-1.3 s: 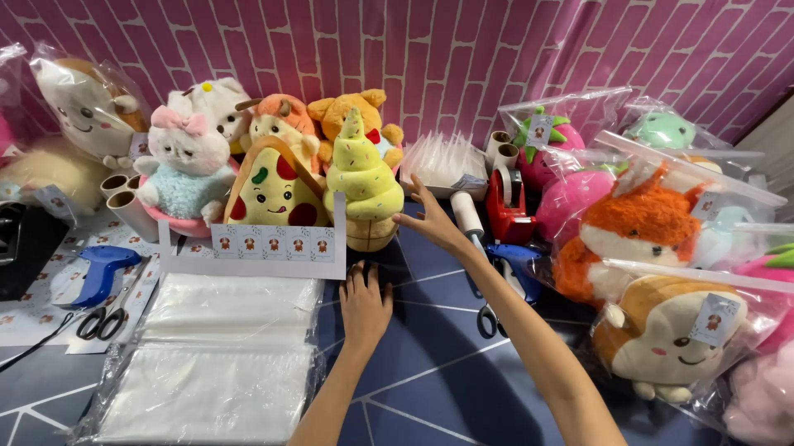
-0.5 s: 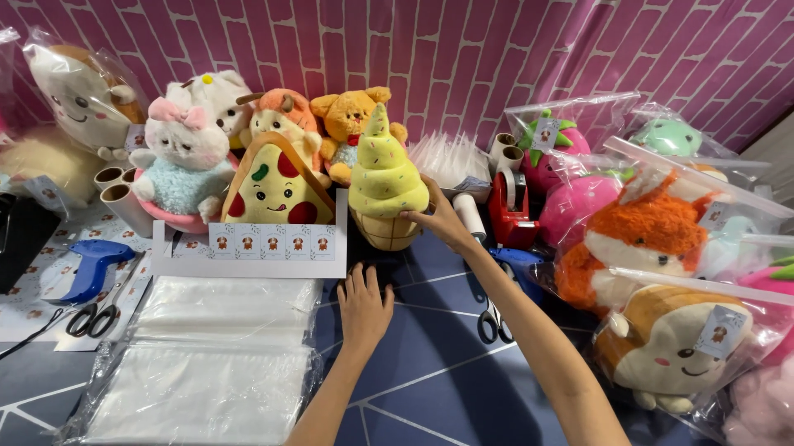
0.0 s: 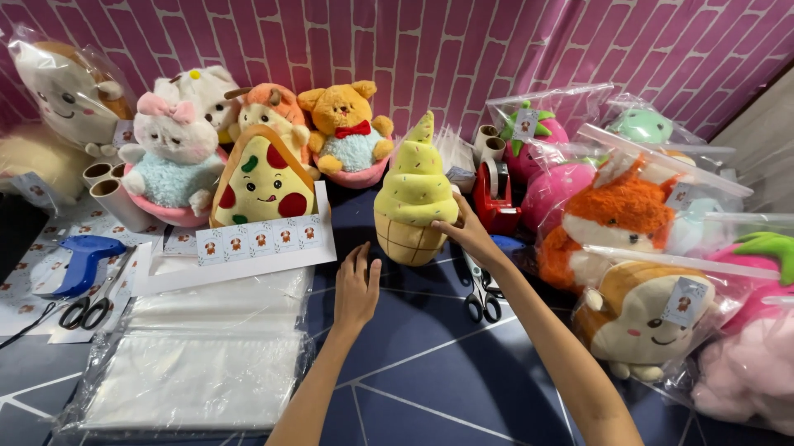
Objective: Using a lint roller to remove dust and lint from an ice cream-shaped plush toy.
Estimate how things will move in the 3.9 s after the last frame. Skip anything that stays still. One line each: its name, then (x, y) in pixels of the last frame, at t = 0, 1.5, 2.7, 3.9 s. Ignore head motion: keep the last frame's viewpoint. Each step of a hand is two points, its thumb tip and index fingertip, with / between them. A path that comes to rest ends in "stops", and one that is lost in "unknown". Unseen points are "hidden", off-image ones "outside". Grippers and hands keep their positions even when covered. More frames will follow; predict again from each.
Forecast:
yellow-green ice cream cone plush: (416, 198) (397, 253) (411, 259) (405, 253)
white lint roller with light blue handle: hidden (464, 230) (442, 276) (456, 269)
left hand: (379, 262)/(368, 245) (388, 261)/(354, 257) (394, 308)/(362, 239) (384, 299)/(365, 244)
right hand: (431, 220)/(444, 186) (460, 259)/(476, 241) (454, 309)/(464, 311) (465, 300)/(469, 304)

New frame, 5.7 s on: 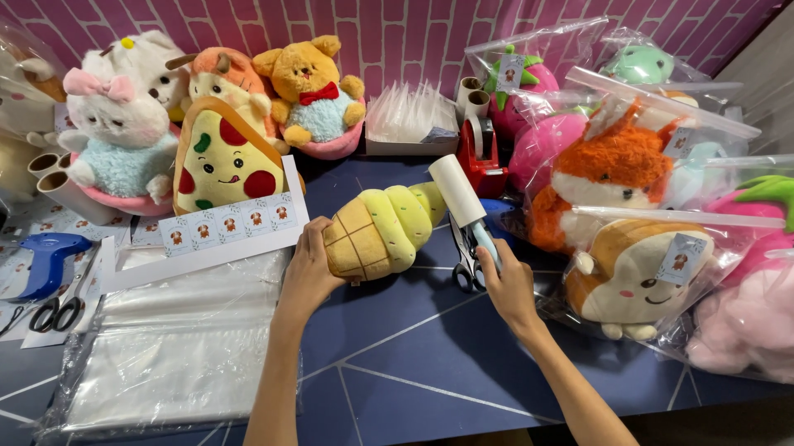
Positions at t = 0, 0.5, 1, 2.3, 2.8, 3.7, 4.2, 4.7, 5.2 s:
white lint roller with light blue handle: (470, 216) (476, 216) (475, 216) (470, 218) (462, 224) (452, 229) (468, 220) (469, 220) (445, 229)
left hand: (361, 278)/(332, 230) (352, 271)/(335, 227) (354, 274)/(338, 228) (334, 265)/(328, 223) (346, 267)/(328, 222) (349, 267)/(331, 217) (359, 264)/(336, 210) (366, 260)/(339, 215) (365, 264)/(338, 211)
right hand: (478, 250)/(480, 254) (484, 247)/(486, 250) (486, 246)/(492, 246) (480, 251)/(489, 244) (471, 257)/(480, 251) (463, 264)/(469, 259) (475, 255)/(479, 256) (476, 253)/(475, 258) (456, 266)/(463, 265)

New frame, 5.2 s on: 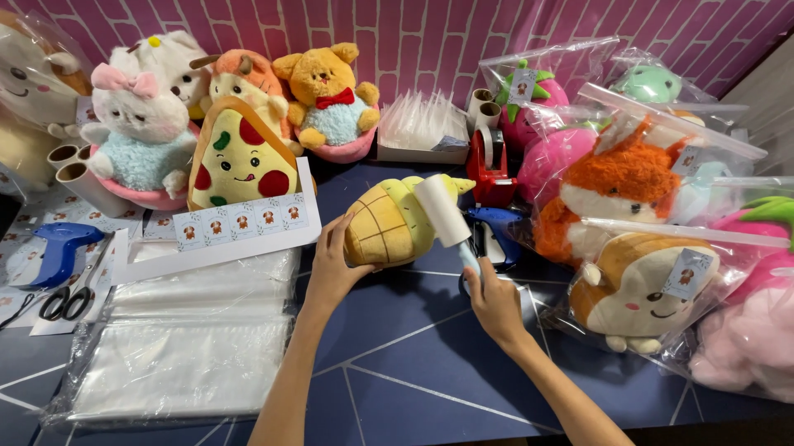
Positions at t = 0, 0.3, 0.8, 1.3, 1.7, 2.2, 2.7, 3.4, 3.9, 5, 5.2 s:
white lint roller with light blue handle: (455, 235) (455, 240) (466, 234) (470, 231) (426, 259) (422, 263) (477, 228) (476, 230) (465, 233) (454, 240) (467, 233)
left hand: (376, 267)/(352, 213) (371, 263)/(351, 214) (376, 265)/(352, 216) (374, 261)/(350, 215) (374, 258)/(348, 213) (375, 257)/(347, 214) (372, 263)/(349, 215) (365, 266)/(352, 214) (369, 266)/(360, 215) (367, 269)/(361, 227) (370, 271)/(361, 227)
right hand: (465, 272)/(472, 272) (466, 276)/(472, 274) (476, 269)/(477, 271) (481, 264)/(481, 271) (446, 290)/(455, 285) (442, 292)/(450, 287) (486, 259)/(485, 266) (485, 260)/(485, 269) (476, 265)/(476, 268) (467, 271)/(472, 270) (474, 264)/(480, 263)

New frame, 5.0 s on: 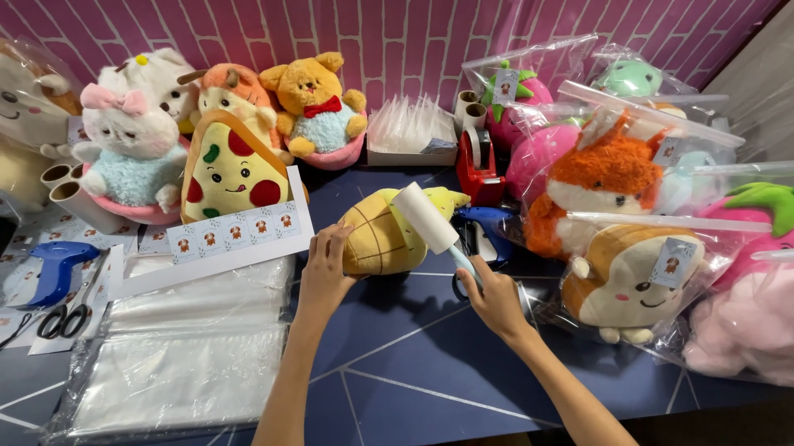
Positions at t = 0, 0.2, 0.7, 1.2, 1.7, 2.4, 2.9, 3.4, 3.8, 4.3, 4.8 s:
white lint roller with light blue handle: (444, 240) (457, 233) (445, 240) (458, 231) (483, 223) (485, 223) (454, 234) (428, 259) (455, 236) stops
left hand: (360, 274)/(352, 233) (363, 275)/(352, 232) (361, 274)/(352, 231) (362, 275)/(350, 231) (363, 276)/(347, 231) (360, 275)/(345, 232) (361, 275)/(347, 232) (368, 273)/(363, 229) (377, 272)/(364, 223) stops
right hand: (458, 271)/(464, 270) (465, 263)/(472, 262) (460, 270)/(464, 269) (466, 262)/(469, 270) (488, 250)/(494, 262) (494, 250)/(491, 261) (466, 265)/(470, 271) (451, 286)/(458, 281) (466, 269)/(472, 267) (471, 263)/(478, 262) (469, 264)/(476, 260)

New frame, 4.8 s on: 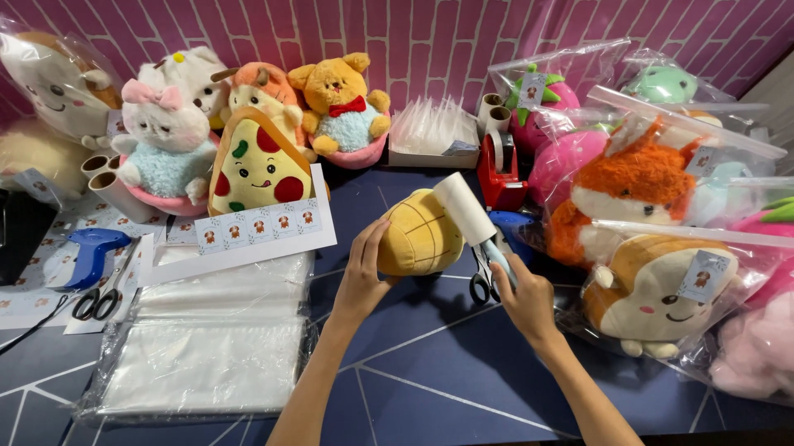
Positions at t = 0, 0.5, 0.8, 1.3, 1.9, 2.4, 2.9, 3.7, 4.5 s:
white lint roller with light blue handle: (480, 234) (471, 241) (460, 252) (457, 249) (438, 260) (443, 259) (456, 249) (437, 260) (463, 243)
left hand: (404, 271)/(389, 221) (402, 272)/(394, 225) (402, 272)/(392, 224) (408, 269)/(378, 224) (406, 267)/(373, 223) (410, 265)/(373, 227) (404, 265)/(375, 226) (404, 256)/(367, 224) (406, 255)/(367, 225)
right hand: (491, 267)/(498, 264) (486, 273)/(488, 270) (478, 283)/(480, 279) (473, 281)/(476, 284) (460, 291)/(469, 294) (461, 291)/(470, 291) (469, 282)/(474, 277) (458, 292)/(467, 286) (472, 278)/(478, 272)

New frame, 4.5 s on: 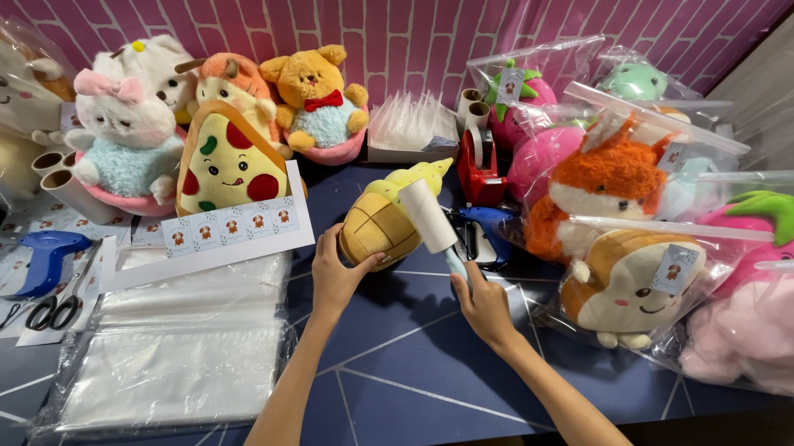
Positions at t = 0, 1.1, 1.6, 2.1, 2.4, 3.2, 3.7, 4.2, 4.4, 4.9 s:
white lint roller with light blue handle: (443, 242) (451, 238) (451, 238) (451, 236) (406, 271) (439, 246) (420, 260) (423, 257) (463, 231) (466, 227)
left hand: (385, 255)/(344, 225) (378, 250)/(341, 223) (378, 250)/(341, 224) (380, 251)/(343, 222) (377, 253)/(345, 220) (378, 262)/(351, 222) (371, 263)/(351, 222) (363, 260)/(356, 226) (366, 260)/(362, 229) (363, 262)/(363, 230)
right hand: (452, 277)/(458, 270) (461, 272)/(464, 276) (463, 270)/(462, 275) (464, 269)/(463, 275) (428, 299)/(438, 293) (453, 278)/(456, 279) (441, 288)/(451, 288) (445, 284)/(452, 283) (474, 261)/(467, 270) (479, 258)/(472, 267)

